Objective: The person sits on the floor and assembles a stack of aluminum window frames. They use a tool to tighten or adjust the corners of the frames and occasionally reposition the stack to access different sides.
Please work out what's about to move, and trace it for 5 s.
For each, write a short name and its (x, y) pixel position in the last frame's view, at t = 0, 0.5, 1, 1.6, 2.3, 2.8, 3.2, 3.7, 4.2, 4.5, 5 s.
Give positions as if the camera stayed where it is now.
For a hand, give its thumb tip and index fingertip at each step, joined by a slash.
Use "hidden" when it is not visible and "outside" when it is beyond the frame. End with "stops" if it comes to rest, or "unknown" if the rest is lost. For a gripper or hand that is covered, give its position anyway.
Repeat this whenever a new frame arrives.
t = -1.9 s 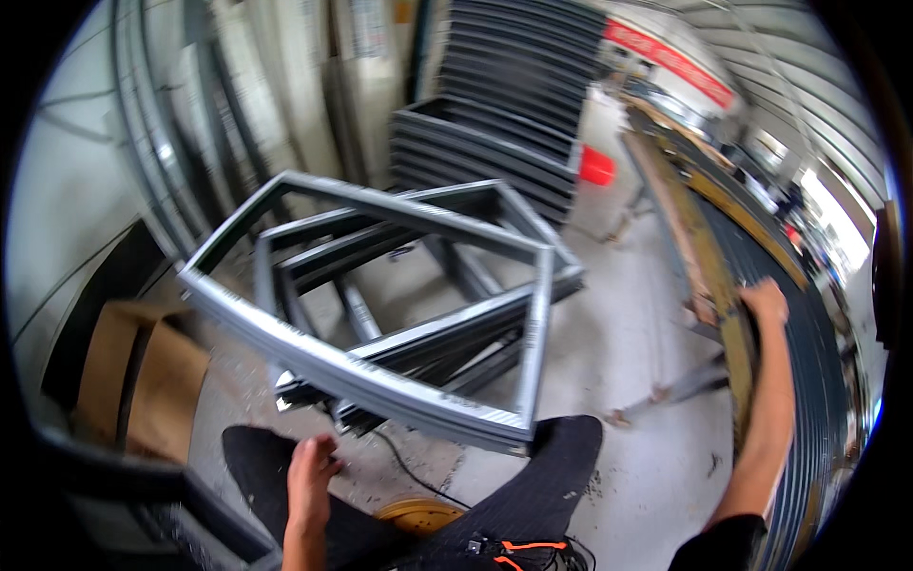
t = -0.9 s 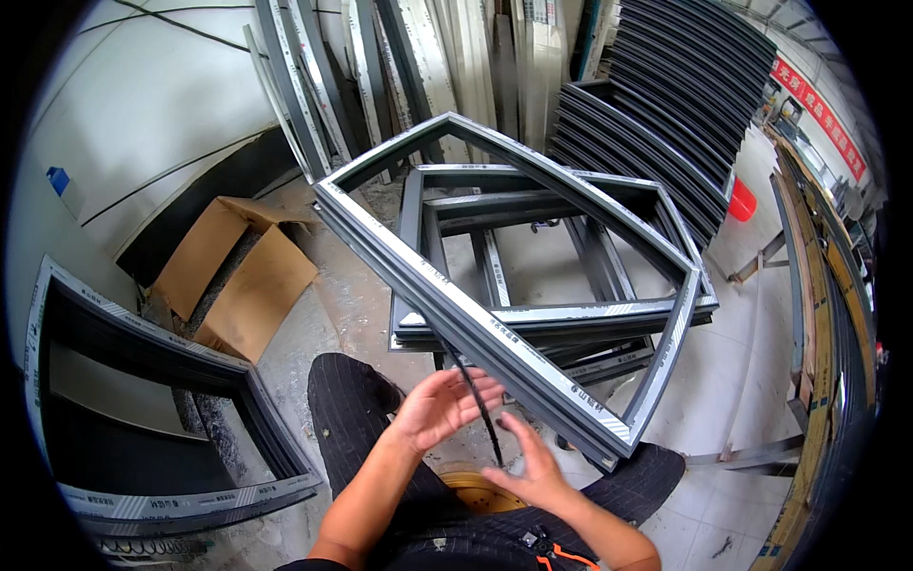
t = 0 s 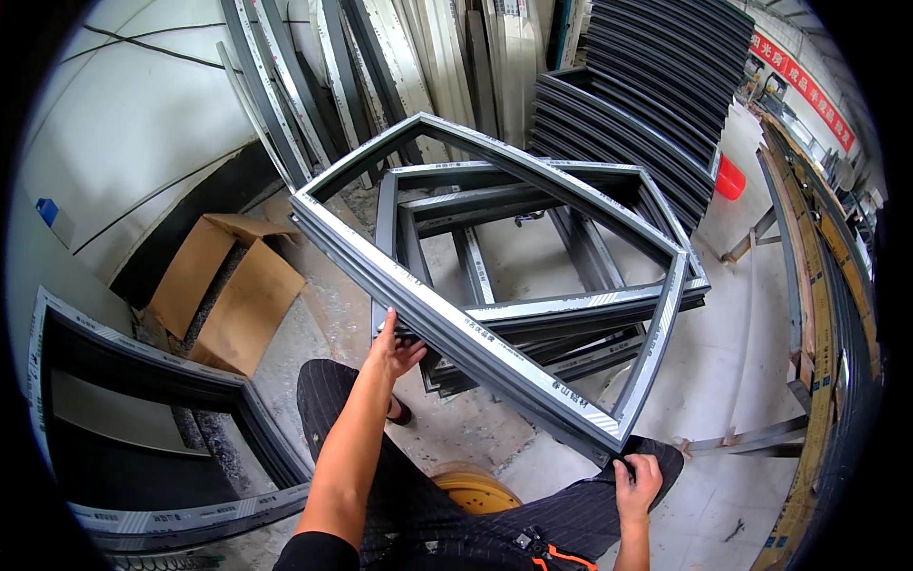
grey aluminum window frame with white tape: (492, 271) (495, 274) (503, 280) (511, 282) (500, 278) (496, 273) (509, 256) (583, 265) (549, 270) (533, 275) (534, 273)
black rubber seal strip: (521, 410) (529, 417) (539, 439) (551, 445) (533, 426) (542, 421) (562, 416) (508, 403) (489, 454) (471, 451) (482, 454)
left hand: (390, 307)/(406, 338) (399, 318)/(412, 339) (426, 339)/(434, 351) (474, 378)/(475, 390) (402, 332)/(419, 355) (411, 334)/(412, 355) (434, 324)/(402, 312) (453, 268)/(421, 246) (442, 370)/(443, 363) (454, 369)/(462, 374) (454, 335)/(457, 354)
right hand: (620, 463)/(630, 461) (611, 468)/(621, 467) (611, 482)/(608, 484) (611, 484)/(608, 479) (607, 478)/(607, 470) (634, 431)/(636, 418) (605, 391)/(617, 392) (547, 403)/(558, 414) (499, 478)/(513, 463) (476, 495)/(476, 493) (484, 493)/(481, 491)

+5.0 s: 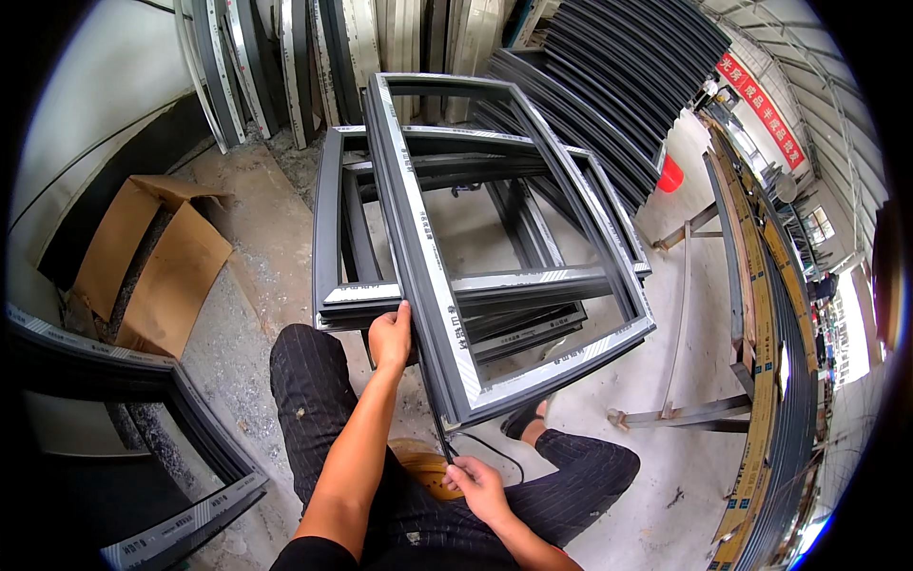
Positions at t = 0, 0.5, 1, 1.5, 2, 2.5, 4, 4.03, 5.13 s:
grey aluminum window frame with white tape: (502, 243) (502, 250) (506, 249) (506, 256) (505, 264) stops
orange-handled cutting pliers: (567, 533) (567, 533) (567, 533) (567, 533) (567, 533) (567, 533) (466, 440) (465, 440) (510, 462)
left hand: (405, 304)/(406, 323) (417, 339)/(422, 352) (428, 365)/(431, 376) (434, 389)/(432, 402) (439, 411)/(437, 423) (441, 446)/(447, 452) (439, 442)/(437, 449) stops
right hand: (451, 469)/(446, 467) (450, 467)/(445, 465) (450, 465)/(447, 462) (450, 466)/(450, 459) (449, 467)/(449, 459) (514, 514)/(521, 504) (474, 465)/(471, 446) (475, 465)/(472, 445) (512, 477)/(519, 464)

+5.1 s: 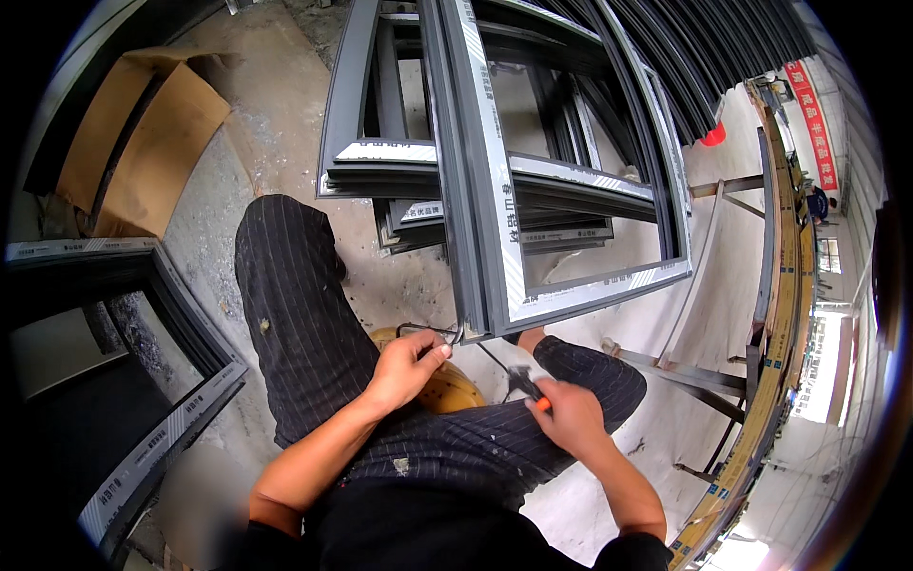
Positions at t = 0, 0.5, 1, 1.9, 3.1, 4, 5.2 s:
grey aluminum window frame with white tape: (559, 154) (559, 154) (559, 154) (559, 154) (568, 167) (570, 141) (466, 102)
black rubber seal strip: (445, 334) (453, 360) (452, 354) (466, 350) (483, 335) (521, 324) (377, 284)
orange-handled cutting pliers: (531, 391) (515, 486) (528, 484) stops
left hand: (446, 350)/(443, 359) (457, 339)/(460, 343) (456, 323)/(457, 336) (453, 329)/(452, 339) (461, 333)/(457, 341) (462, 326)/(458, 327) (246, 188)/(257, 188)
right hand: (525, 407)/(535, 392) (519, 488)/(526, 467) (439, 387)/(439, 366) (489, 367)/(486, 364) (504, 342)/(511, 333) (571, 330)/(576, 313) (469, 341)/(468, 315)

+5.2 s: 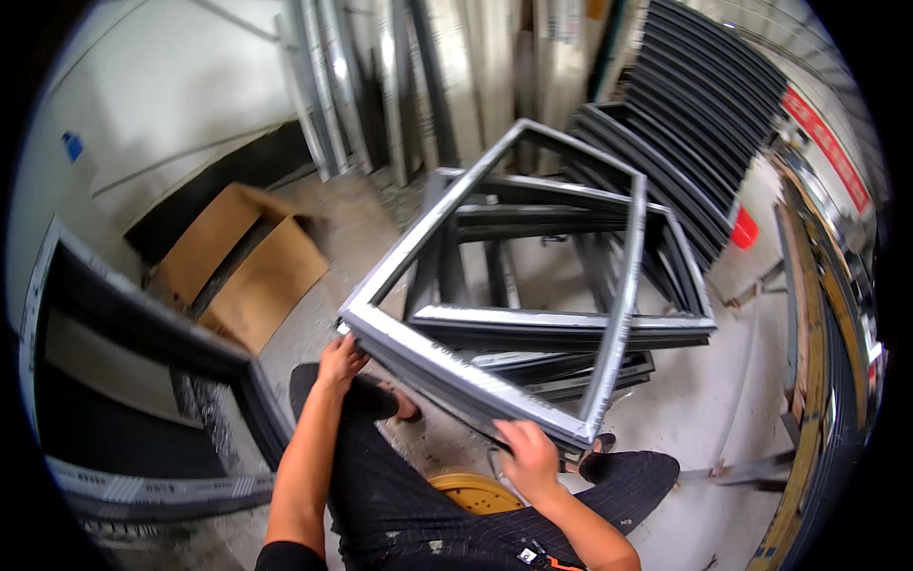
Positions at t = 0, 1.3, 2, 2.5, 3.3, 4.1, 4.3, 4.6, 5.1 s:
black rubber seal strip: (442, 410) (483, 422) (485, 421) (481, 432) (492, 429) (501, 431) (497, 433) (500, 432) (509, 437)
left hand: (348, 333)/(355, 335) (347, 321)/(358, 326) (360, 332)/(368, 336) (357, 334)/(367, 338) (381, 347)/(389, 358) (402, 364)/(407, 371) (403, 367)/(404, 373) (414, 372)/(416, 380) (430, 384)/(432, 393)
right hand: (506, 446)/(504, 425) (590, 467)/(576, 477) (591, 463)/(577, 470) (582, 479)/(569, 485) (591, 473)/(574, 476) (586, 468)/(571, 468) (583, 466)/(569, 470) (584, 458)/(569, 465) (574, 474)/(572, 465)

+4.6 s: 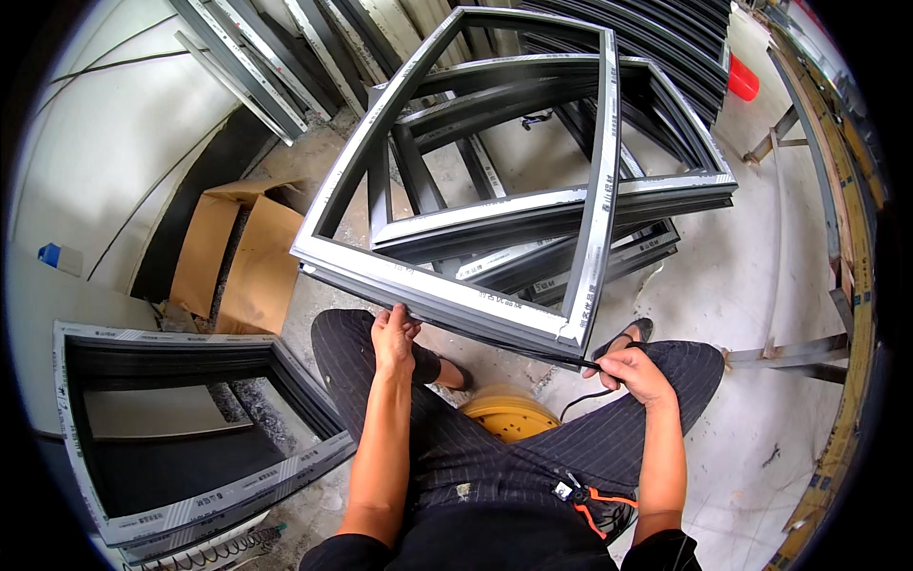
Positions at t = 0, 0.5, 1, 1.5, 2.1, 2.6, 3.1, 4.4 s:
grey aluminum window frame with white tape: (471, 188) (476, 188) (477, 186) (485, 185) (490, 184) (490, 182) (492, 183) (492, 157)
black rubber seal strip: (502, 347) (514, 350) (517, 355) (529, 357) (542, 363) (552, 363) (560, 365) (557, 372)
left hand: (399, 301)/(405, 309) (416, 309)/(423, 318) (434, 318)/(435, 325) (459, 328)/(460, 334) (484, 335)/(483, 344) (505, 345)/(502, 352) (521, 351)/(520, 360) (416, 318)/(446, 304)
right hand: (603, 364)/(589, 373) (596, 383)/(593, 372) (599, 386)/(589, 381) (594, 382)/(593, 374) (589, 387)/(592, 380) (589, 382)/(592, 378) (592, 380)/(595, 373) (558, 246)/(578, 251)

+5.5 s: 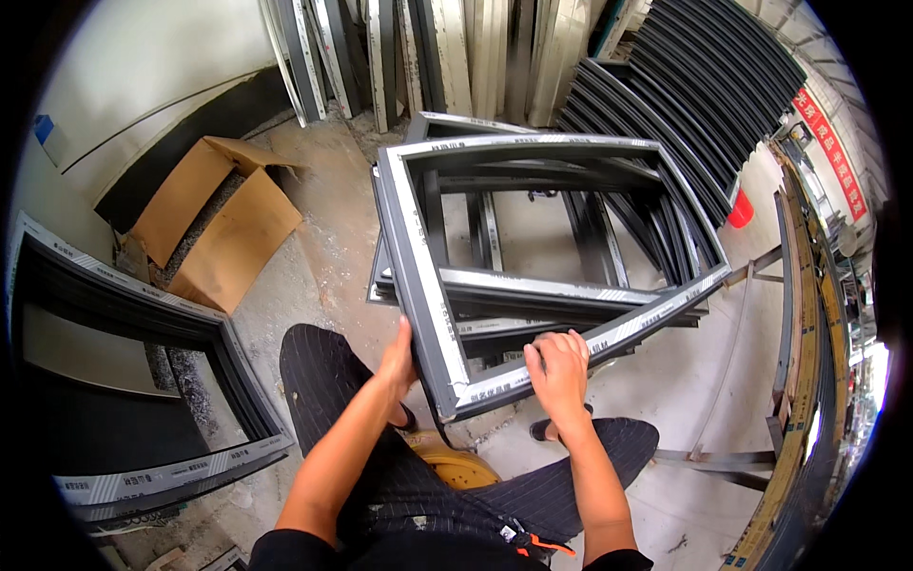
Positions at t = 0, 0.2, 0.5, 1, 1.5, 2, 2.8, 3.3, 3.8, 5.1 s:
black rubber seal strip: (435, 421) (441, 435) (428, 429) (437, 433) (440, 434) (445, 433) (441, 431) (442, 441) (457, 451) (453, 435)
orange-handled cutting pliers: (528, 542) (528, 542) (514, 539) (525, 526) (490, 508) (472, 442) (464, 438) (522, 523) (509, 539) (509, 539)
left hand: (405, 321)/(431, 334) (431, 412)/(455, 423) (432, 439)/(436, 444) (435, 433)/(440, 441) (440, 435)/(449, 445) (442, 437)/(449, 444) (440, 437)/(438, 440) (440, 438)/(447, 443) (444, 428)/(452, 436) (431, 417)/(438, 423)
right hand: (531, 353)/(541, 349) (528, 454)/(537, 437) (504, 545)/(516, 519) (521, 532)/(523, 508) (489, 523)/(480, 499) (486, 465)/(479, 440) (482, 454)/(474, 435) (533, 533)/(533, 508) (466, 478)/(471, 464) (474, 450)/(473, 438)

